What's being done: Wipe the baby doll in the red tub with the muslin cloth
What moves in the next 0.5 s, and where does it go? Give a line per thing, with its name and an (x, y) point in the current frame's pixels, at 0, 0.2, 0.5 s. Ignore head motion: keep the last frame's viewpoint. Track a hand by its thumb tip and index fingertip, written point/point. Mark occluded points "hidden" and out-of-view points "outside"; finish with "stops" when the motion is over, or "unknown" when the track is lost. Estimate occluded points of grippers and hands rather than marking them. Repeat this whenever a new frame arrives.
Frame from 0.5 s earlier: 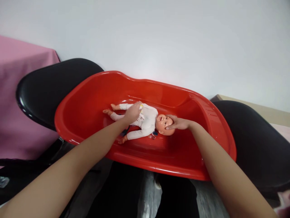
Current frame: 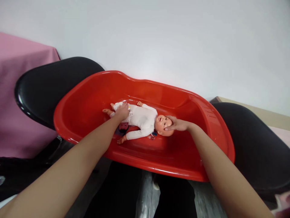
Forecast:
white muslin cloth: (121, 108) (116, 108) (125, 102)
left hand: (129, 108)/(128, 103) (121, 107)/(118, 101) (132, 101)/(131, 95)

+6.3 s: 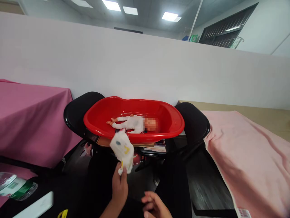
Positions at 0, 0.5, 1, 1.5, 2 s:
white muslin cloth: (121, 148) (127, 179) (127, 154) (124, 143) (127, 154)
right hand: (141, 205)/(142, 186) (130, 187)/(133, 172) (131, 154)/(129, 160) (138, 132)/(135, 140) (138, 136)/(139, 142)

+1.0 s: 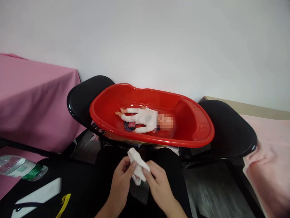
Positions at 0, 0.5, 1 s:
white muslin cloth: (138, 165) (135, 152) (137, 163)
left hand: (136, 161)/(136, 161) (116, 143)/(114, 143) unknown
right hand: (143, 168)/(139, 173) (155, 139)/(149, 148) (152, 142)/(152, 148)

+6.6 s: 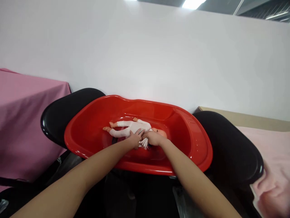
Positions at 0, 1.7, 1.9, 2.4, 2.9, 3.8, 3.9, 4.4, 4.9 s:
white muslin cloth: hidden (131, 143) (141, 137) (148, 147) (135, 137) (132, 141) (137, 140) (133, 151) (144, 141)

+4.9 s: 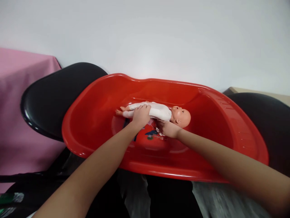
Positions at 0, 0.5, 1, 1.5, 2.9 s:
white muslin cloth: (159, 128) (166, 131) (171, 142) (151, 131) (157, 125)
right hand: (161, 129)/(159, 130) (169, 131)/(166, 133) (167, 138)/(168, 140) (152, 128)/(149, 129) (163, 116)/(161, 116)

